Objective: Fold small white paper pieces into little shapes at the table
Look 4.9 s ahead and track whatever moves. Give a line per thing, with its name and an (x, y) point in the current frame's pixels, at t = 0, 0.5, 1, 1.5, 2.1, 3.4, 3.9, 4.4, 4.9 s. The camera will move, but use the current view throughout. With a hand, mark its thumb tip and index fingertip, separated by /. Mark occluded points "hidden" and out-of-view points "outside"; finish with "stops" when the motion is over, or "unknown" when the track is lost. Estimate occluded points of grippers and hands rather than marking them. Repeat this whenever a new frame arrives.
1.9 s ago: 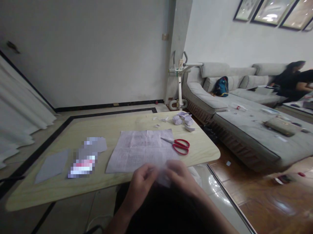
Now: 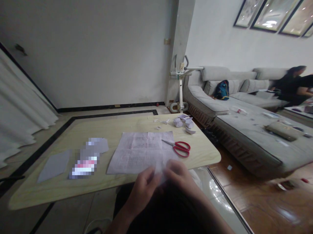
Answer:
small white folded paper: (160, 174) (162, 177) (164, 179) (164, 180) (159, 174) (160, 176) (160, 174) stops
left hand: (162, 172)/(161, 180) (163, 173)/(160, 183) (164, 176)/(160, 189) (165, 177)/(162, 189) (160, 171)/(158, 182) (159, 170)/(160, 176) (157, 168)/(156, 177) stops
right hand: (163, 169)/(169, 176) (164, 171)/(169, 177) (165, 171)/(174, 181) (166, 170)/(176, 181) (162, 170)/(167, 176) (163, 170)/(171, 180) (163, 171)/(173, 181) (164, 173)/(171, 183) (163, 170)/(164, 174)

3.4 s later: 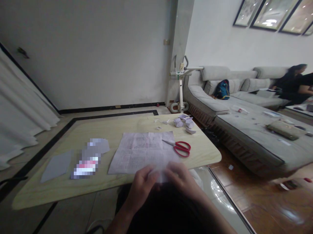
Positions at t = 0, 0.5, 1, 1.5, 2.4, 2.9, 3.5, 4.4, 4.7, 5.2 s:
small white folded paper: (161, 175) (160, 173) (162, 173) (160, 173) (161, 171) stops
left hand: (160, 170)/(161, 176) (157, 168)/(157, 177) (158, 168)/(157, 177) (158, 169)/(157, 178) (154, 166)/(155, 174) (156, 167)/(156, 174) (162, 173)/(162, 175) (160, 170)/(162, 173) (159, 169)/(160, 173) (156, 167)/(157, 175)
right hand: (163, 169)/(172, 179) (164, 171)/(173, 180) (164, 173)/(172, 183) (163, 170)/(164, 173) (162, 178)/(159, 173) (162, 175)/(158, 174) (165, 170)/(163, 172) (163, 166)/(166, 172) (160, 169)/(163, 173) (161, 169)/(164, 170)

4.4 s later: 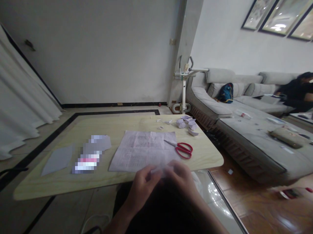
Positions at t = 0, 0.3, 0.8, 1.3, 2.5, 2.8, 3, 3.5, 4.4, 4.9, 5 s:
left hand: (161, 170)/(164, 173) (160, 169)/(161, 173) (158, 167)/(158, 176) (158, 167)/(159, 175) (156, 167)/(156, 176) (157, 168)/(157, 178) (156, 167)/(156, 177) (156, 165)/(154, 177) (155, 166)/(155, 173) (159, 173)/(160, 164) (159, 173)/(159, 164)
right hand: (165, 167)/(167, 173) (162, 170)/(164, 173) (162, 170)/(165, 170) (163, 169)/(166, 173) (165, 165)/(168, 177) (163, 168)/(167, 174) (164, 168)/(167, 171) (164, 165)/(169, 175) (167, 164)/(172, 174) (167, 167)/(168, 170) (166, 171)/(165, 162)

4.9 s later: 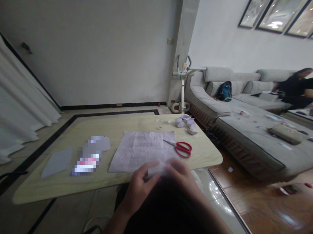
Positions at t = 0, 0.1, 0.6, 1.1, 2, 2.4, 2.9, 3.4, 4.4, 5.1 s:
left hand: (159, 173)/(159, 164) (158, 172)/(159, 163) (159, 171)/(157, 162) (161, 172)/(162, 177) (165, 174)/(164, 177) (163, 170)/(162, 180) (155, 163)/(156, 172) (156, 164)/(155, 177) (158, 168)/(156, 183) (157, 165)/(152, 179)
right hand: (166, 167)/(168, 169) (165, 170)/(165, 162) (163, 171)/(163, 172) (163, 171)/(163, 170) (164, 166)/(167, 175) (166, 163)/(168, 171) (164, 164)/(165, 171) (160, 170)/(162, 175) (159, 175)/(160, 182) (161, 171)/(164, 174)

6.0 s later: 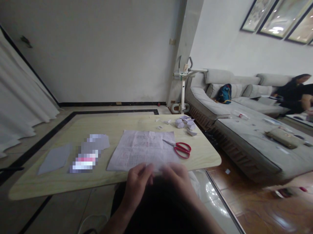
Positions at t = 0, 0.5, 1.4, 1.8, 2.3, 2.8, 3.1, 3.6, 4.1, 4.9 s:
small white folded paper: (158, 170) (158, 170) (157, 169) (158, 169) (157, 172) (158, 174) (158, 175) (160, 176) (160, 174) (159, 172)
left hand: (153, 164)/(152, 178) (155, 164)/(154, 176) (157, 167)/(155, 173) (155, 166)/(154, 178) (157, 169)/(158, 174) (160, 172)/(161, 179) (160, 174)/(161, 181) (159, 173)/(161, 179) (161, 170)/(161, 181) (159, 168)/(160, 173)
right hand: (163, 166)/(166, 179) (164, 164)/(167, 178) (164, 167)/(167, 173) (164, 167)/(169, 174) (161, 171)/(166, 179) (163, 172)/(164, 173) (164, 172)/(164, 174) (162, 171)/(163, 174) (163, 168)/(165, 173) (164, 165)/(166, 172)

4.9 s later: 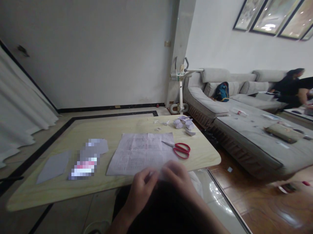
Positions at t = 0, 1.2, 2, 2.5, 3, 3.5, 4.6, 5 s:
left hand: (158, 170)/(160, 175) (159, 176)/(160, 167) (163, 177)/(162, 169) (158, 173)/(159, 164) (158, 176)/(160, 162) (160, 179)/(159, 163) (155, 173)/(161, 172) (153, 174)/(160, 172)
right hand: (163, 167)/(165, 174) (165, 170)/(171, 178) (161, 175)/(163, 174) (164, 171)/(162, 168) (164, 171)/(162, 169) (168, 171)/(169, 172) (167, 177)/(167, 176) (165, 178)/(162, 175)

